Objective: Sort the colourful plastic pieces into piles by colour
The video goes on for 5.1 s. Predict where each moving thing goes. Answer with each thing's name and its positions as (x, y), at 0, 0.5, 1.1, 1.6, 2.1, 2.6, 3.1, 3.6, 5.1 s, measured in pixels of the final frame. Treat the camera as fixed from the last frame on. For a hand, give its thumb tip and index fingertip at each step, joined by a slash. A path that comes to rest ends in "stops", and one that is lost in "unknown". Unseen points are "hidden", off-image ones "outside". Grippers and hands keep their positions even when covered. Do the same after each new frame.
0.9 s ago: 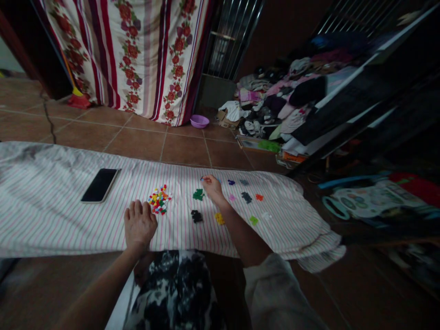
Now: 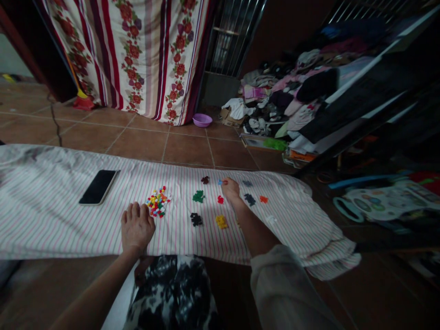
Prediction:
small light blue plastic piece: hidden hidden hidden hidden (163, 190) (159, 189) (168, 186) (211, 180) (222, 182)
right hand: (225, 184)/(221, 182) (226, 183)/(222, 181) (176, 186)/(168, 185) (165, 191)/(159, 191) (165, 192)/(162, 191) (161, 191)/(159, 189) (170, 190)/(167, 187) (213, 182)/(209, 178) (227, 184)/(221, 177)

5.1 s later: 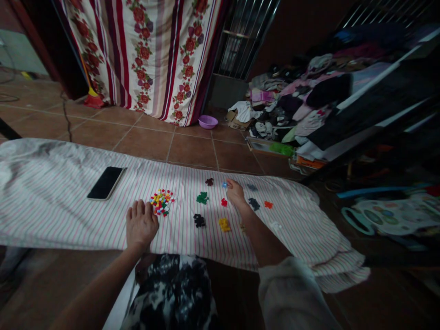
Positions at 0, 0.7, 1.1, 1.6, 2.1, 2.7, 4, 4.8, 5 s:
small light blue plastic piece: hidden hidden hidden (164, 200) (168, 197) (191, 192) (228, 186) stops
right hand: (231, 187)/(225, 180) (173, 202)/(165, 198) (168, 203)/(163, 197) (167, 202)/(164, 199) (169, 201)/(166, 197) (193, 196)/(190, 192) (230, 190)/(226, 184) (224, 185)/(222, 183) (224, 186)/(223, 181)

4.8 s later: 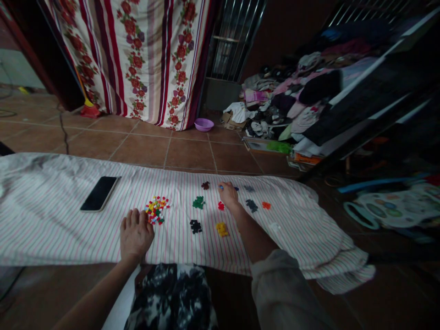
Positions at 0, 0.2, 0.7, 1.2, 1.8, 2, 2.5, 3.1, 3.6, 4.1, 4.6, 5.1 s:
small white plastic piece: hidden hidden hidden hidden hidden hidden hidden hidden hidden (171, 202) (172, 203) (218, 210)
right hand: (220, 188)/(218, 186) (220, 189)/(220, 184) (220, 189)/(220, 186) (220, 189)/(220, 185) (220, 189)/(220, 186) (220, 189)/(220, 186) (222, 189)/(220, 185) (221, 186)/(220, 183) (180, 202)/(175, 198) (173, 205)/(171, 204) (173, 205)/(172, 206) (219, 212)/(217, 210)

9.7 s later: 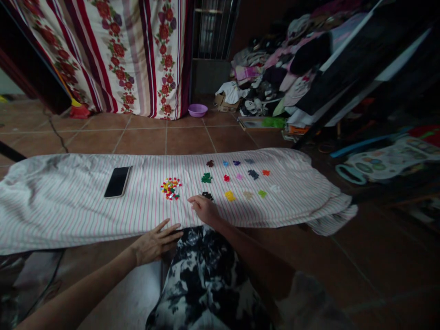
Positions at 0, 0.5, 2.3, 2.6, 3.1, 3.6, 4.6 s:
small white plastic piece: hidden hidden (177, 190) (184, 185) (259, 182) (281, 193) (274, 189)
left hand: (165, 263)/(181, 245) (185, 269)/(180, 246) (168, 208)/(165, 192) (165, 199)/(158, 193) (164, 199)/(162, 200) stops
right hand: (195, 204)/(188, 203) (194, 204)/(186, 204) (180, 195)/(176, 192) (187, 191)/(185, 188) (260, 183)/(259, 183) (287, 196)/(281, 194) (275, 189)/(274, 186)

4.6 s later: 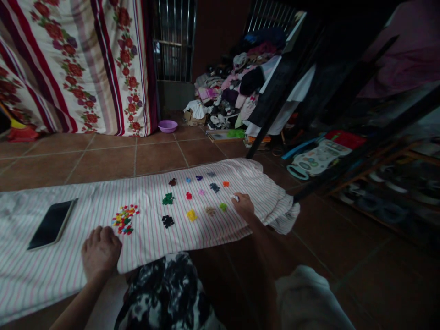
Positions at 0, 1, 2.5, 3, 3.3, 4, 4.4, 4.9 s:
small red plastic piece: hidden hidden (136, 209) (163, 198) (190, 191) (189, 193) (189, 195) hidden
right hand: (234, 199)/(233, 195) (232, 194)/(228, 189) (139, 212)/(137, 212) (167, 199)/(161, 198) (194, 193)/(188, 190) (193, 198)/(185, 191) (194, 196)/(187, 189) (168, 197)/(161, 194)

